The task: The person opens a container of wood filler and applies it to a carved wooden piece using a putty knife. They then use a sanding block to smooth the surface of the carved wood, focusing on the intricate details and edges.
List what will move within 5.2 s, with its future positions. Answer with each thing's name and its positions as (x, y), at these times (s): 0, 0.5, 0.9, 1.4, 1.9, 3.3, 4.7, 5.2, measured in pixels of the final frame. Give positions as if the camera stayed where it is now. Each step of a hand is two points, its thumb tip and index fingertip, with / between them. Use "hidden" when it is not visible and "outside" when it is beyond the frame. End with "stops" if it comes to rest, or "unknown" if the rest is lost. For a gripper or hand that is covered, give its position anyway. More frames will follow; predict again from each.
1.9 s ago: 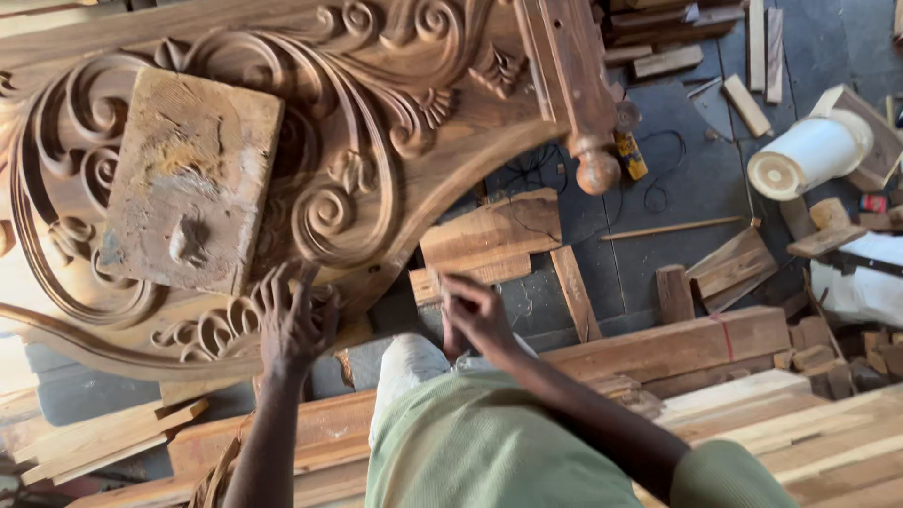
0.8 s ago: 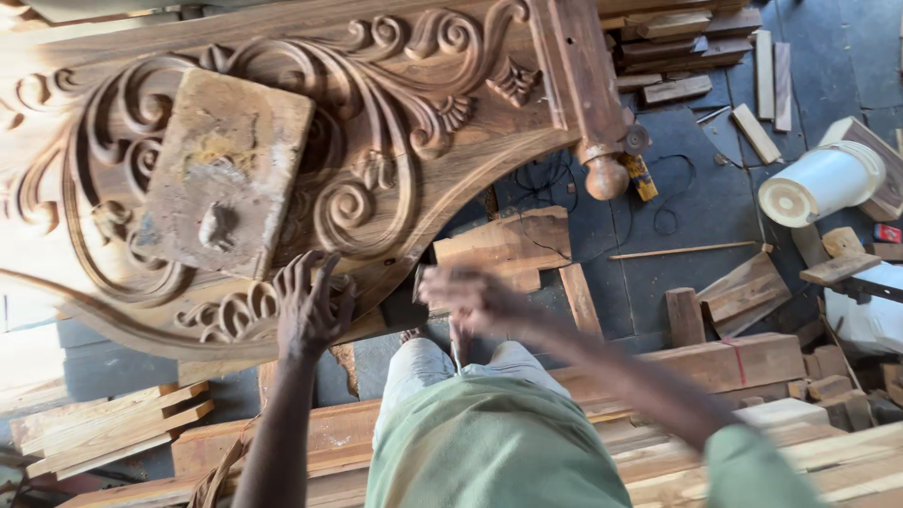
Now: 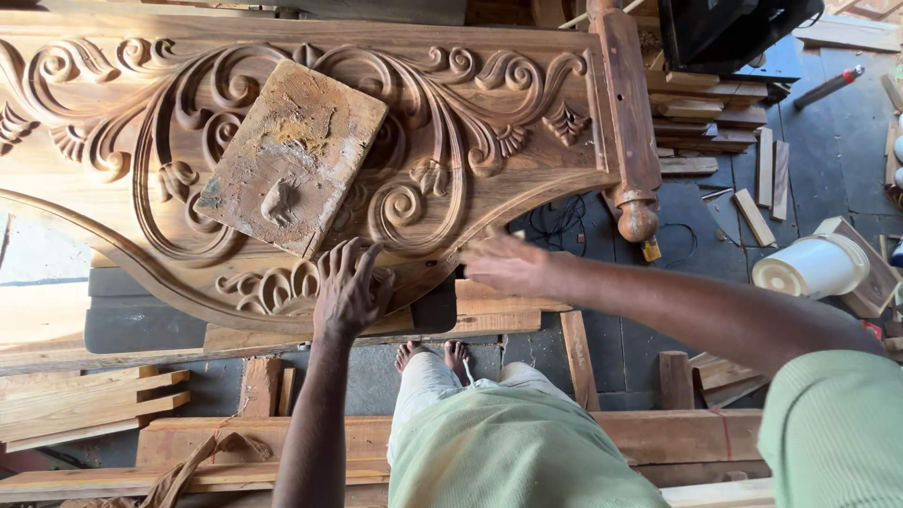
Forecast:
blue putty scraper blade: (488, 271) (530, 292) (569, 337) (573, 349) (578, 354) (560, 325) (484, 232) (484, 269)
left hand: (391, 274)/(375, 241) (448, 272)/(434, 229) (458, 270)/(450, 233) (457, 283)/(443, 252) (435, 283)/(420, 247) (423, 293)/(425, 245) (412, 300)/(405, 264) (413, 301)/(405, 264)
right hand: (499, 259)/(481, 261) (526, 306)/(514, 281) (568, 346)/(558, 322) (571, 357)/(562, 335) (576, 364)/(567, 342) (574, 313)/(558, 293) (483, 247)/(471, 222) (495, 289)/(478, 263)

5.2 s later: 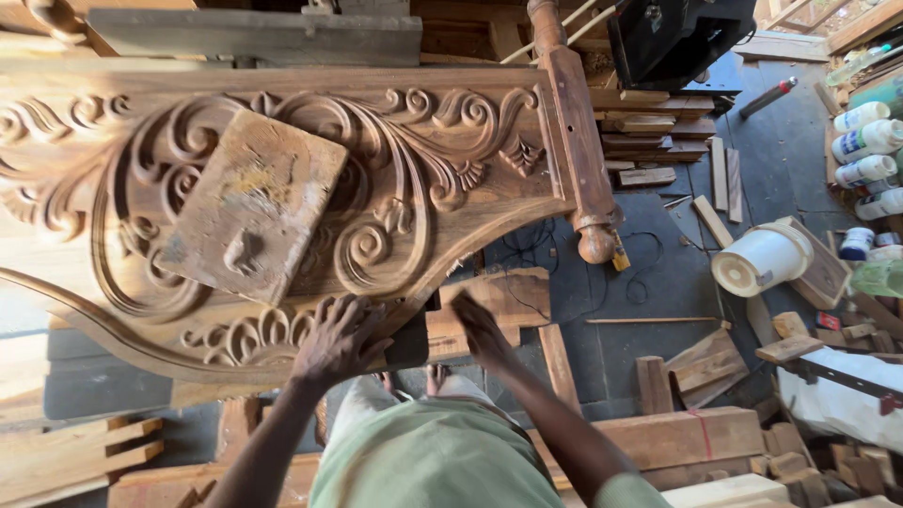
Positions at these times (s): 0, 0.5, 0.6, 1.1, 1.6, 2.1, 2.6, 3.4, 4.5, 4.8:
blue putty scraper blade: (463, 306) (462, 264) (454, 271) (468, 301) (485, 335) (442, 339) (436, 332) (422, 346) (459, 333) (459, 335)
left hand: (388, 345)/(381, 307) (381, 347)/(376, 312) (381, 345)/(376, 310) (379, 343)/(374, 310) (392, 349)/(390, 297) (395, 345)/(389, 298) (396, 344)/(391, 297) (401, 353)/(392, 303) (408, 346)/(398, 304) (408, 347)/(398, 304)
right hand: (474, 327)/(456, 301) (486, 273)/(481, 264) (480, 276)/(476, 272) (473, 285)/(472, 282) (483, 334)/(478, 301) (450, 324)/(432, 310) (445, 315)/(429, 308) (426, 334)/(430, 318) (457, 325)/(450, 300) (461, 326)/(450, 304)

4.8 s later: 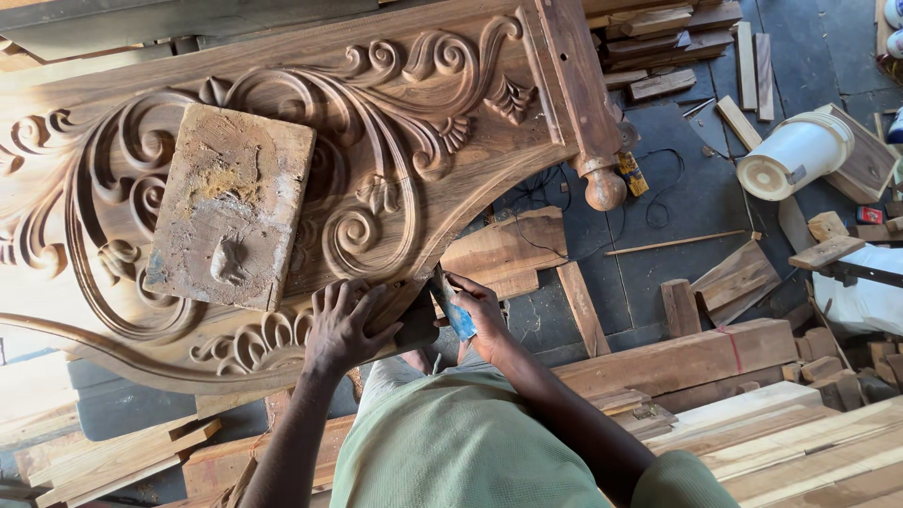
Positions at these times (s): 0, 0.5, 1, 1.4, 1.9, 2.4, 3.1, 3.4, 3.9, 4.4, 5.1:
blue putty scraper blade: (454, 306) (454, 309) (431, 313) (433, 322) (456, 284) (437, 296) (447, 301) (410, 272) hidden hidden hidden
left hand: (398, 328)/(382, 284) (398, 328)/(381, 285) (398, 331)/(381, 286) (396, 332)/(378, 286) (398, 327)/(381, 284) (400, 330)/(380, 287) (401, 329)/(385, 293) (344, 309)/(321, 286) (338, 303)/(313, 284) (421, 302)/(396, 252) (410, 291)/(399, 259)
right hand: (454, 298)/(441, 275) (457, 295)/(435, 278) (431, 295)/(422, 283) (429, 303)/(421, 285) (461, 296)/(455, 263) (440, 313)/(433, 279) (449, 319)/(434, 287) (444, 276)/(429, 281) (438, 281)/(413, 271) (536, 345)/(520, 324) (561, 407)/(555, 387)

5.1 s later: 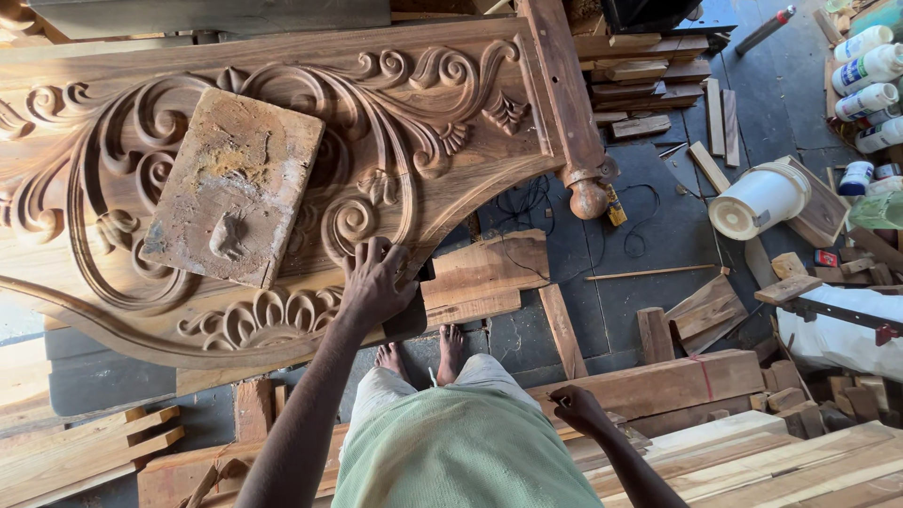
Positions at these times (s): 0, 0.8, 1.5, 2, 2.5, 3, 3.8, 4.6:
blue putty scraper blade: hidden hidden (478, 308) (463, 329) (462, 348) (463, 354) (468, 353) (486, 354)
left hand: (413, 286)/(404, 255) (397, 313)/(389, 272) (398, 322)/(378, 282) (403, 326)/(391, 283) (420, 357)/(421, 317) (409, 357)/(430, 333) (416, 338)/(415, 330) (389, 300)/(376, 274)
right hand: (551, 409)/(545, 390) (552, 409)/(545, 389) (479, 304)/(459, 278) (469, 319)/(446, 294) (472, 331)/(441, 311) (469, 334)/(436, 325) (478, 333)/(446, 324) (495, 336)/(465, 323)

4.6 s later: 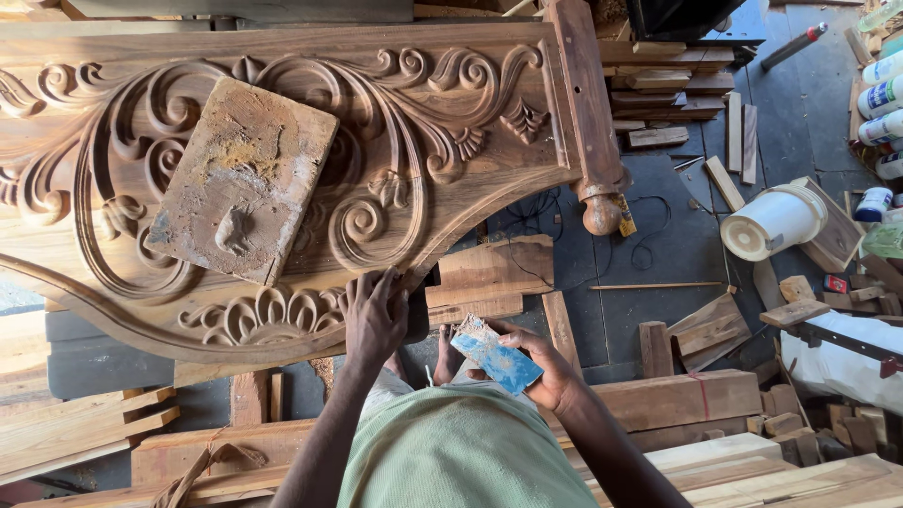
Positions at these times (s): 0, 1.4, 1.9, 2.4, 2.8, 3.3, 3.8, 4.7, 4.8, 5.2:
blue putty scraper blade: (495, 356) (498, 354) (495, 354) (498, 355) (500, 356) (503, 360) (509, 364) (520, 370) (522, 371) (514, 366)
left hand: (400, 297)/(388, 270) (394, 314)/(391, 272) (386, 314)/(389, 265) (388, 307)/(389, 279) (377, 304)/(382, 272) (341, 305)/(371, 276) (354, 297)/(391, 267) (336, 297)/(388, 267) (339, 293)/(381, 264) (460, 362)/(446, 333)
right hand: (506, 338)/(475, 324) (507, 338)/(476, 323) (505, 338)/(478, 323) (507, 340)/(480, 323) (508, 339)/(481, 327) (513, 342)/(489, 328) (520, 350)/(496, 335) (534, 356)/(507, 340) (536, 358)/(511, 337) (532, 349)/(499, 327)

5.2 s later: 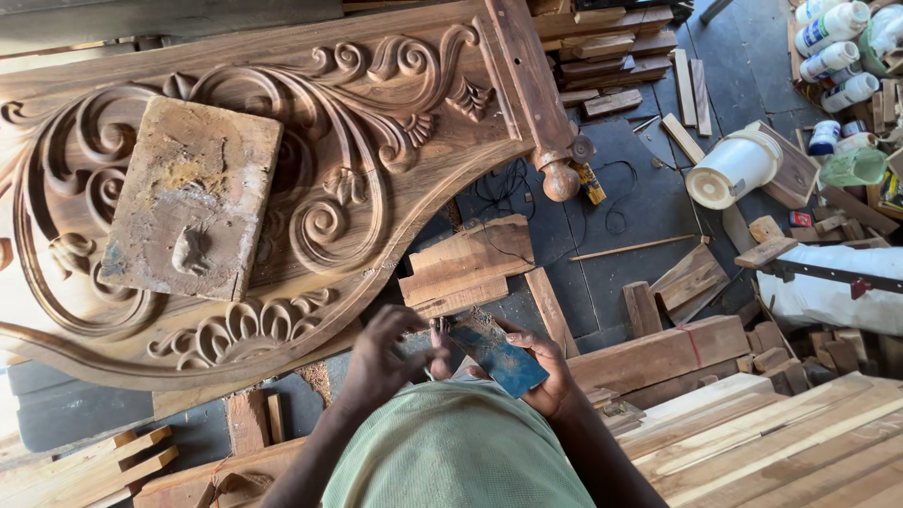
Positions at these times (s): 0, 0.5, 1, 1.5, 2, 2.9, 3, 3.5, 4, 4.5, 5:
blue putty scraper blade: (498, 356) (486, 361) (477, 369) (493, 351) (500, 352) (507, 351) (508, 350) (504, 347) stops
left hand: (443, 359)/(427, 331) (454, 377)/(450, 324) (443, 383)/(435, 342) (362, 307)/(368, 269) (356, 303)/(372, 266) (344, 308)/(353, 282) (356, 310)/(348, 279) (384, 307)/(363, 271) (384, 301)/(371, 269) (402, 315)/(388, 278) (418, 301)/(364, 268)
right hand: (514, 337)/(480, 318) (500, 342)/(468, 326) (491, 348)/(451, 337) (508, 334)/(477, 321) (516, 337)/(481, 323) (521, 335)/(494, 319) (521, 336)/(494, 320) (519, 332)/(491, 317) (519, 332)/(492, 318) (511, 329)/(483, 315) (510, 327)/(486, 313)

